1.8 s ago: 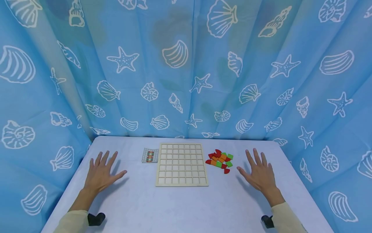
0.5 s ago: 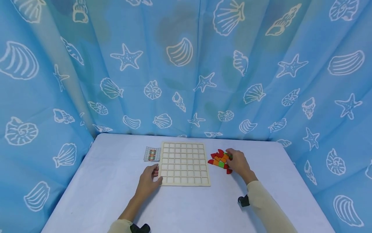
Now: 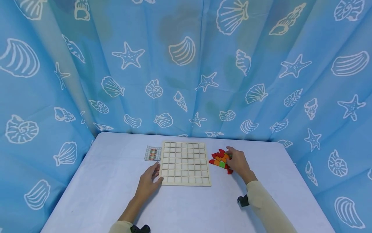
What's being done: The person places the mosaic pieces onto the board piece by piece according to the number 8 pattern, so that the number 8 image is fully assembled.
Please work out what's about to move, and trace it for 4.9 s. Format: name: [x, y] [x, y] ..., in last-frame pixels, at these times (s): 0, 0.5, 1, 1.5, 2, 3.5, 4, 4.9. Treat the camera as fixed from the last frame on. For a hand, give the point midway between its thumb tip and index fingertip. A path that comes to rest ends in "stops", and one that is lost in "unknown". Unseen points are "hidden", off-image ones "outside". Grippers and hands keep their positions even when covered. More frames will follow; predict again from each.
orange square tile: [226, 157] [225, 157] [207, 153] [187, 151] stops
right hand: [227, 152] [227, 154] [208, 150] [188, 148] [186, 148] [222, 152] [218, 151] [216, 151]

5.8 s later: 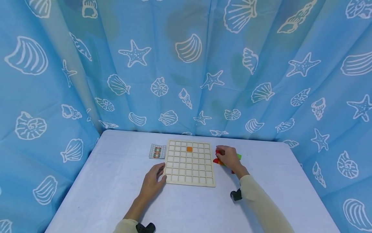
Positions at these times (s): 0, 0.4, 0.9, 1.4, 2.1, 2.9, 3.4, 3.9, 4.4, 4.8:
red quarter-circle tile: [219, 151] [210, 148] [197, 147] [197, 148] stops
right hand: [218, 149] [210, 146] [198, 145] [196, 145] [197, 146] [196, 146] [198, 146] [222, 147] [232, 152] [231, 152]

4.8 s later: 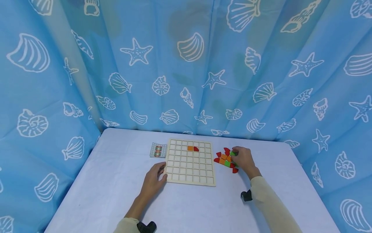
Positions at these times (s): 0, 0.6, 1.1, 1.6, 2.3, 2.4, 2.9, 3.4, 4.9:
green square tile: [232, 153] [233, 154] [233, 153] [223, 150] [197, 154] stops
right hand: [232, 151] [233, 152] [232, 152] [222, 147] [198, 151] [197, 151] [196, 151] [196, 151] [225, 146]

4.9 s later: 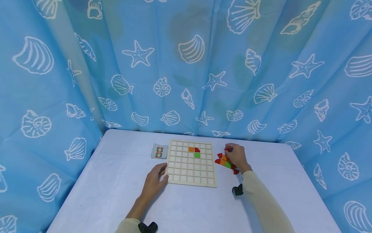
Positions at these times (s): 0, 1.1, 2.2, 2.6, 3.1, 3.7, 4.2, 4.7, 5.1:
red quarter-circle tile: [227, 149] [230, 150] [224, 151] [211, 153] [200, 160] [197, 160] stops
right hand: [226, 147] [229, 149] [227, 146] [214, 148] [204, 153] [201, 154] [201, 154] [200, 155] [197, 156]

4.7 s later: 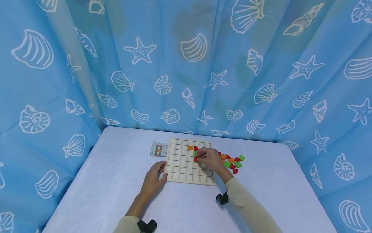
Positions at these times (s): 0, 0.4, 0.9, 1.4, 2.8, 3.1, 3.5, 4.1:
orange square tile: [223, 157] [223, 157] [223, 157] hidden [217, 154] [205, 155] [191, 159] [190, 159]
right hand: [199, 154] [197, 154] [199, 153] [220, 151] [218, 151] [206, 152] [193, 155] [192, 156]

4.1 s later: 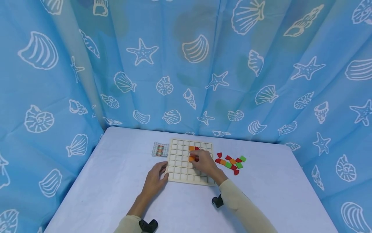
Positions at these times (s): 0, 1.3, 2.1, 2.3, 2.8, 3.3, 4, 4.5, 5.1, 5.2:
red quarter-circle tile: [228, 157] [228, 157] [228, 157] [228, 156] [228, 155] [228, 155] [211, 151] [188, 155] [186, 157] [185, 157]
right hand: [193, 156] [204, 150] [227, 155] [227, 154] [227, 153] [227, 154] [211, 149] [189, 152] [186, 155] [186, 155]

